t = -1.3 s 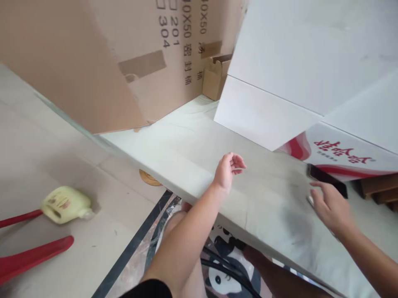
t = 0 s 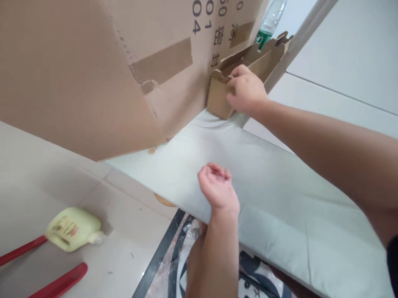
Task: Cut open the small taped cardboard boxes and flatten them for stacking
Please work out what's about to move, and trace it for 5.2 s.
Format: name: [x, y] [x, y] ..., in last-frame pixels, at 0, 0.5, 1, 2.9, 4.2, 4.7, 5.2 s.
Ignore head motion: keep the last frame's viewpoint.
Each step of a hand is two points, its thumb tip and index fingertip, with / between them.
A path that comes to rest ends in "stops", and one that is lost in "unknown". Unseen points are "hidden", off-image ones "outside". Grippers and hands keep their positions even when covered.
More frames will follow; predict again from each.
small taped cardboard box: [239, 81] [366, 232] hidden hidden hidden hidden hidden
left hand: [205, 168]/[214, 173] [255, 180]/[262, 178] outside outside/[394, 214] [378, 212]/[354, 203] outside/[362, 202] outside/[369, 214]
right hand: [227, 95]/[230, 97] outside outside outside outside outside outside

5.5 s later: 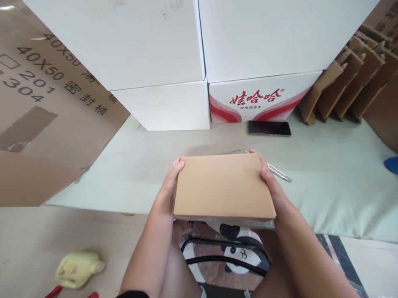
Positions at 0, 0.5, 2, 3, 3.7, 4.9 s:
small taped cardboard box: [224, 187] [210, 182] [223, 170] [233, 180] [234, 182] [237, 180]
white utility knife: [277, 171] [277, 171] [277, 171] hidden [269, 177] [263, 190]
left hand: [184, 160]/[191, 163] [179, 155]/[187, 163] [192, 165]/[187, 152] [205, 175]/[197, 170] [226, 205]/[234, 197] [232, 207]/[240, 186]
right hand: [258, 167]/[249, 152] [267, 222]/[245, 152] [261, 158]/[248, 165] unknown

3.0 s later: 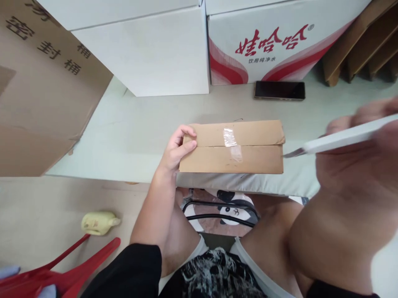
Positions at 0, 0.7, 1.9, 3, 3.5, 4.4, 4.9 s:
white utility knife: hidden [284, 133] [271, 150] [268, 153] [276, 145] [274, 147] [279, 146]
left hand: [200, 142]/[192, 137] [223, 172]/[231, 165] [229, 175]/[239, 154] stops

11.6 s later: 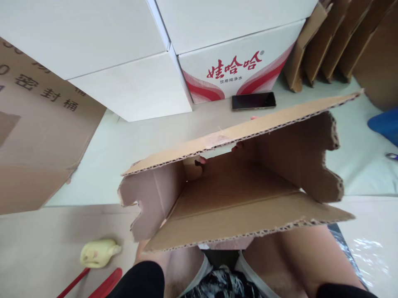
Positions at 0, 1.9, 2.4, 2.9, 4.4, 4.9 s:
small taped cardboard box: hidden hidden [151, 179] [183, 119] hidden hidden

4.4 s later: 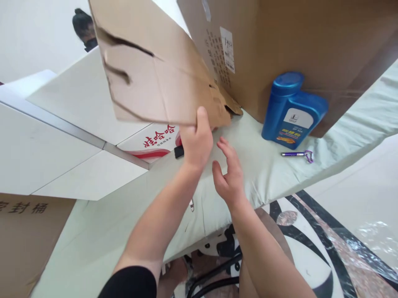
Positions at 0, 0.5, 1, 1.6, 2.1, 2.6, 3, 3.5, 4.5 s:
small brown cardboard box: hidden hidden hidden hidden [56, 195] [56, 195] [56, 195] [56, 195] [112, 226]
right hand: [218, 162]/[215, 143] [213, 162]/[208, 148] [216, 159]/[214, 148] [188, 179]/[188, 172] [162, 226]/[165, 218] [136, 243]/[139, 234] [106, 248]/[102, 246] [82, 242]/[76, 239] [100, 235]/[103, 235]

